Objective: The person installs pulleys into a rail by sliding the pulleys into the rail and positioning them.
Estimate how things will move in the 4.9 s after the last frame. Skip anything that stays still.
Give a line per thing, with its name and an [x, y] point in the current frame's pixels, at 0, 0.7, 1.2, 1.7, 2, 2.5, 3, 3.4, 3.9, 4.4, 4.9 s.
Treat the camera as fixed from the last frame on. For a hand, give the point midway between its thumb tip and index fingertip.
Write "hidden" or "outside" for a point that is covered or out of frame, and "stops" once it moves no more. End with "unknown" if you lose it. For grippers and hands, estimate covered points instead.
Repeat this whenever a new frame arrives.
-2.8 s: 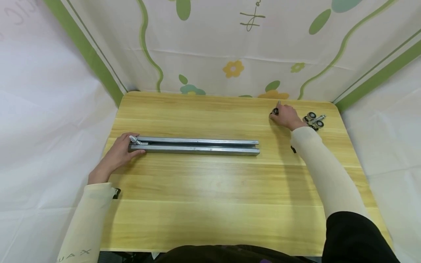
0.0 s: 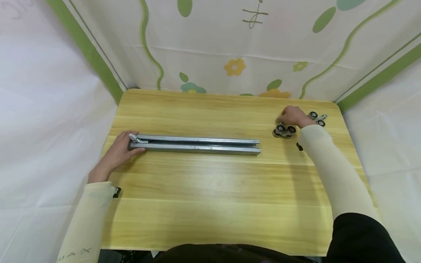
four-wheeled metal pulley: [284, 131] [284, 131] [284, 132] [286, 134] [286, 136] [285, 140] [286, 141] stops
right hand: [282, 120] [286, 119] [285, 118] [287, 118] [289, 121] [292, 133] [292, 136] [289, 139] stops

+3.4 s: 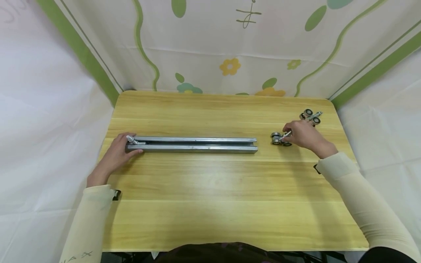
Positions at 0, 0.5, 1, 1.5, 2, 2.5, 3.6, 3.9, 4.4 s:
four-wheeled metal pulley: [281, 139] [281, 139] [281, 139] [279, 141] [273, 144] [268, 145] [263, 146] [262, 147] [258, 146]
right hand: [285, 137] [284, 137] [285, 137] [283, 139] [276, 141] [271, 145] [264, 146] [262, 146] [259, 146]

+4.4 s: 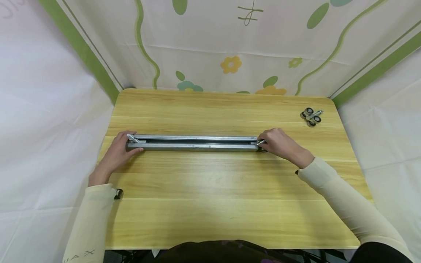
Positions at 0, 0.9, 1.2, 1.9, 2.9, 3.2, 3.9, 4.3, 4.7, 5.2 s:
four-wheeled metal pulley: [259, 145] [252, 143] [249, 142] [244, 142] [229, 141] [223, 141] [211, 142] [204, 141] [199, 142] [194, 142]
right hand: [260, 145] [252, 144] [249, 144] [243, 144] [228, 144] [223, 144] [211, 143] [204, 143] [198, 143] [193, 143]

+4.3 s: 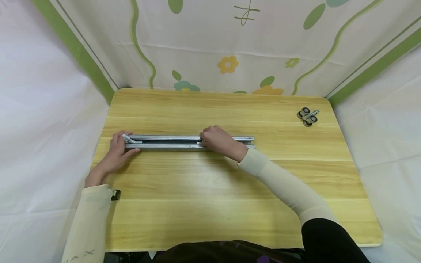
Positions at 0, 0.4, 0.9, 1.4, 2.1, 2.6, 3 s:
four-wheeled metal pulley: [201, 142] [196, 142] [191, 142] stops
right hand: [201, 143] [195, 144] [190, 144] [186, 144] [185, 144] [204, 125] unknown

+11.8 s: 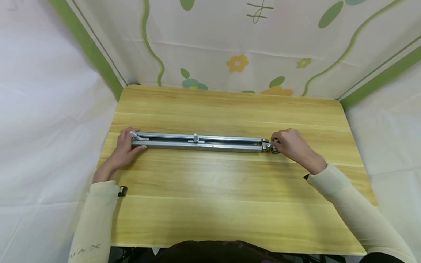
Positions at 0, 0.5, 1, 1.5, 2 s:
four-wheeled metal pulley: [270, 146] [265, 146] [261, 145] [256, 143] hidden
right hand: [273, 143] [266, 143] [262, 143] [257, 142] unknown

